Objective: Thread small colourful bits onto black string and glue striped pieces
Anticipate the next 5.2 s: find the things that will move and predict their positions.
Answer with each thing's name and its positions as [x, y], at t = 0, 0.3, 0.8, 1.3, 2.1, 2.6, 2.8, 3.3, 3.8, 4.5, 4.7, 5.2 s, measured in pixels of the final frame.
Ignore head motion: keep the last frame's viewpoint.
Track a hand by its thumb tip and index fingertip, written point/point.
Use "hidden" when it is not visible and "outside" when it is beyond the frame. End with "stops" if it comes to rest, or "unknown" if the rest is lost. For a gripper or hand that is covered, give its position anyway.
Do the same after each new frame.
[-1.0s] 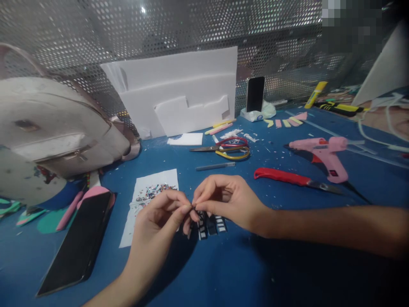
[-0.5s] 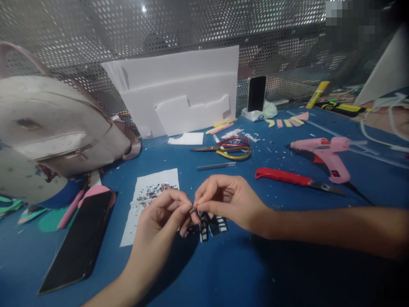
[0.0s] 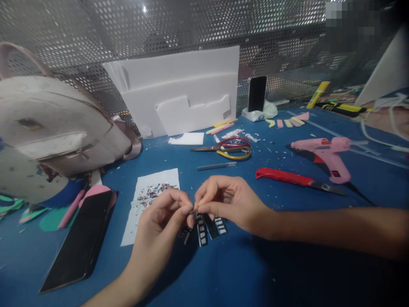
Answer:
right hand: [199, 213]/[210, 209] [199, 209]/[211, 207] [199, 209]/[212, 206] [198, 211]/[213, 207] [199, 208]/[212, 208] [200, 215]/[215, 213] [203, 208]/[212, 209] [198, 207]/[199, 206] [198, 208]/[205, 206] [197, 209]/[210, 208] [198, 208]/[211, 209] [200, 211]/[211, 215]

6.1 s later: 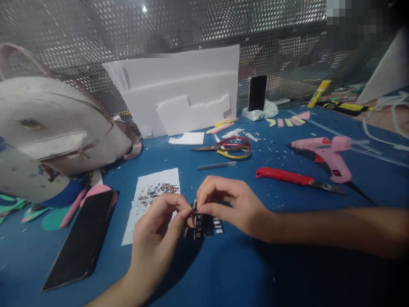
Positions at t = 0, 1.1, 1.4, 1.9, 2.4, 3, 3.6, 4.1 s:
black craft piece with white stripes: [207, 225] [207, 227] [207, 227] [207, 227] [206, 227] [205, 228] [192, 223] [204, 226]
right hand: [199, 209]/[200, 210] [201, 211]/[204, 215] [201, 211]/[205, 216] [201, 210]/[204, 215] [200, 215]/[208, 218] [200, 215]/[208, 218] [204, 228]/[212, 234] [199, 212]/[207, 222]

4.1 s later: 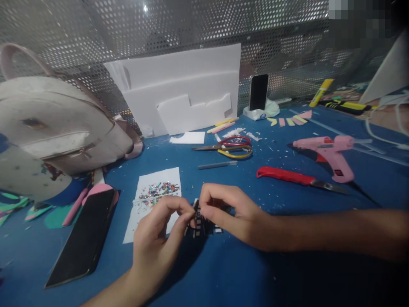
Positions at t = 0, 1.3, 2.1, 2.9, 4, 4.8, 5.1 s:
black craft piece with white stripes: [204, 225] [205, 223] [204, 221] [195, 213] [195, 214] [196, 218] [205, 219]
left hand: [187, 212]/[192, 218] [184, 210]/[191, 218] [192, 220]/[196, 227] [189, 227]/[192, 234] [191, 225]/[194, 235] [190, 223]/[193, 234] [188, 223]/[190, 233]
right hand: [200, 211]/[208, 221] [199, 206]/[206, 208] [200, 210]/[205, 213] [198, 244]/[200, 237] [200, 224]/[201, 228] [202, 218]/[201, 220] [269, 234]/[272, 247]

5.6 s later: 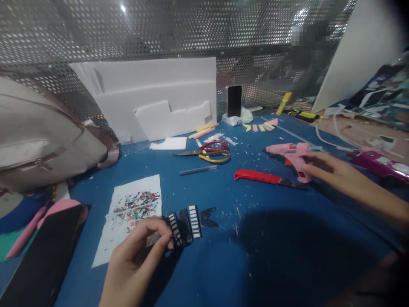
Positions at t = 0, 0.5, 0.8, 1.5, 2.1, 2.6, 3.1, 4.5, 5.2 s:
pink hot glue gun: [294, 156] [268, 176] [242, 196] [226, 200] stops

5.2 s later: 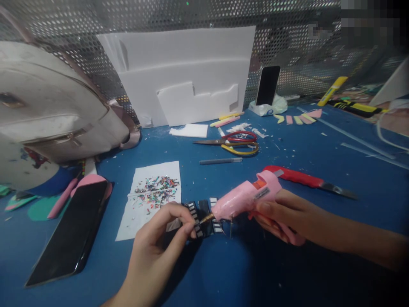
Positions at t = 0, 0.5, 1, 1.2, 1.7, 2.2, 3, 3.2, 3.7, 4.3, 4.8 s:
pink hot glue gun: [259, 196] [260, 194] [260, 194] [260, 194] [260, 192] [253, 178] [246, 174] [251, 183] [257, 193] [253, 195] [251, 195]
right hand: [253, 203]/[273, 232] [254, 202]/[258, 230] [256, 200]/[272, 231] [255, 199]/[274, 232] [253, 196]/[262, 227] [255, 184]/[275, 210] [264, 205]/[265, 209] [259, 197]/[278, 219] [260, 200]/[267, 231] [256, 200]/[274, 229] [253, 201]/[276, 229]

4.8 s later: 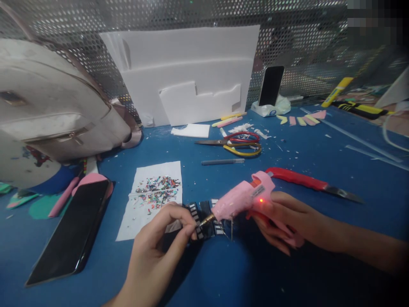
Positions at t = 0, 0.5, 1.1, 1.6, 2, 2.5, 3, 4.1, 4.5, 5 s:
right hand: [257, 204]/[280, 232] [255, 205]/[277, 232] [256, 202]/[272, 233] [257, 202]/[268, 233] [256, 201]/[265, 233] [256, 201]/[265, 233] [256, 201]/[261, 232] stops

